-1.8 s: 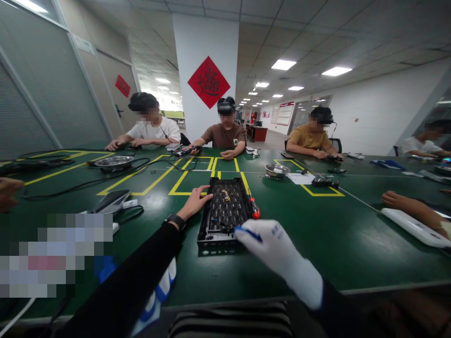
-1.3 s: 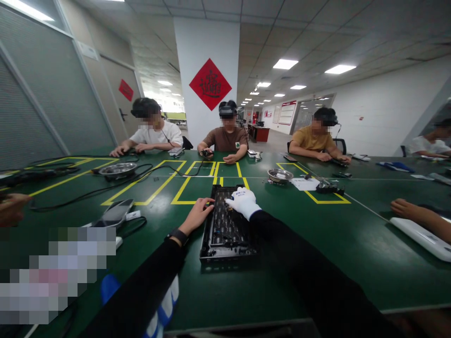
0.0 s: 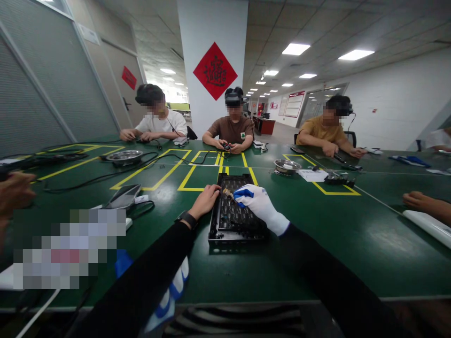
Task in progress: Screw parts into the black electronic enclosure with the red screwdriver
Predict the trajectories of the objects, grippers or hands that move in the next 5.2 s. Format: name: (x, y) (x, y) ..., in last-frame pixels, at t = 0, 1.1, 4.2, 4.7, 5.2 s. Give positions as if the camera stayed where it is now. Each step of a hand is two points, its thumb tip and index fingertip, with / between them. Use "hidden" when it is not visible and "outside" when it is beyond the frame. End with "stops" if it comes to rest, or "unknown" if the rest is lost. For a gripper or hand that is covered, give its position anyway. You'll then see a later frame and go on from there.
small brass-colored circuit part: (228, 193) (230, 223) (241, 203) (238, 212) (235, 214)
right hand: (238, 198)/(236, 196) (238, 223)/(236, 217) (255, 194)/(252, 192) (252, 206)/(249, 204) (238, 208)/(236, 207)

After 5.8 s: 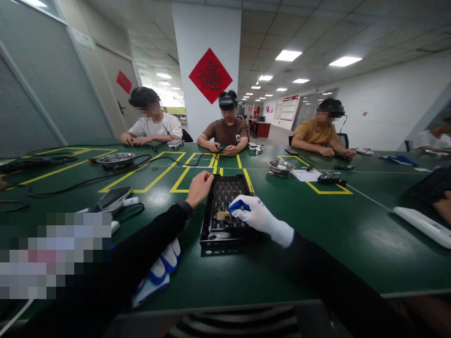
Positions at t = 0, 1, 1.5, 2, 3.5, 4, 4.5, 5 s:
small brass-colored circuit part: (223, 216) (220, 231) (219, 233) stops
left hand: (213, 176)/(213, 180) (222, 193)/(222, 194) (228, 198)/(228, 200) stops
right hand: (234, 210)/(232, 209) (227, 223)/(229, 222) (227, 229)/(227, 226) stops

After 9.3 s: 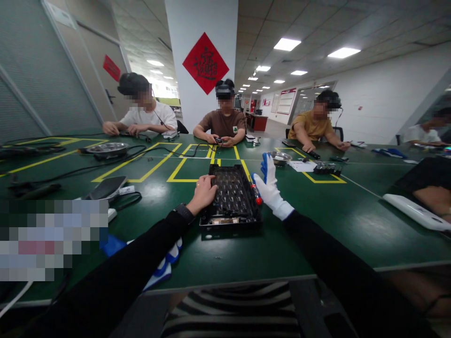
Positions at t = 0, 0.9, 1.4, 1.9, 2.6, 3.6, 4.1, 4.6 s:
left hand: (216, 186)/(217, 179) (219, 182)/(221, 181) (222, 180)/(224, 179) (220, 178)/(222, 181) (217, 178)/(216, 185) (209, 183)/(209, 185) stops

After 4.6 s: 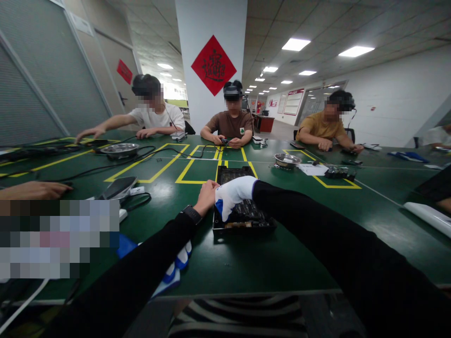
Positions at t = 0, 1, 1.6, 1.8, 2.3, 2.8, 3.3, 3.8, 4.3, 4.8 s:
red and black screwdriver: hidden (272, 202) (262, 166) (253, 171) (255, 176) (248, 175) stops
left hand: (218, 187)/(218, 188) (217, 188)/(220, 188) (240, 186)/(244, 184) (249, 207)/(239, 208) (250, 208)/(243, 218) (246, 216)/(233, 214) (246, 217)/(235, 215) (247, 216)/(231, 215) stops

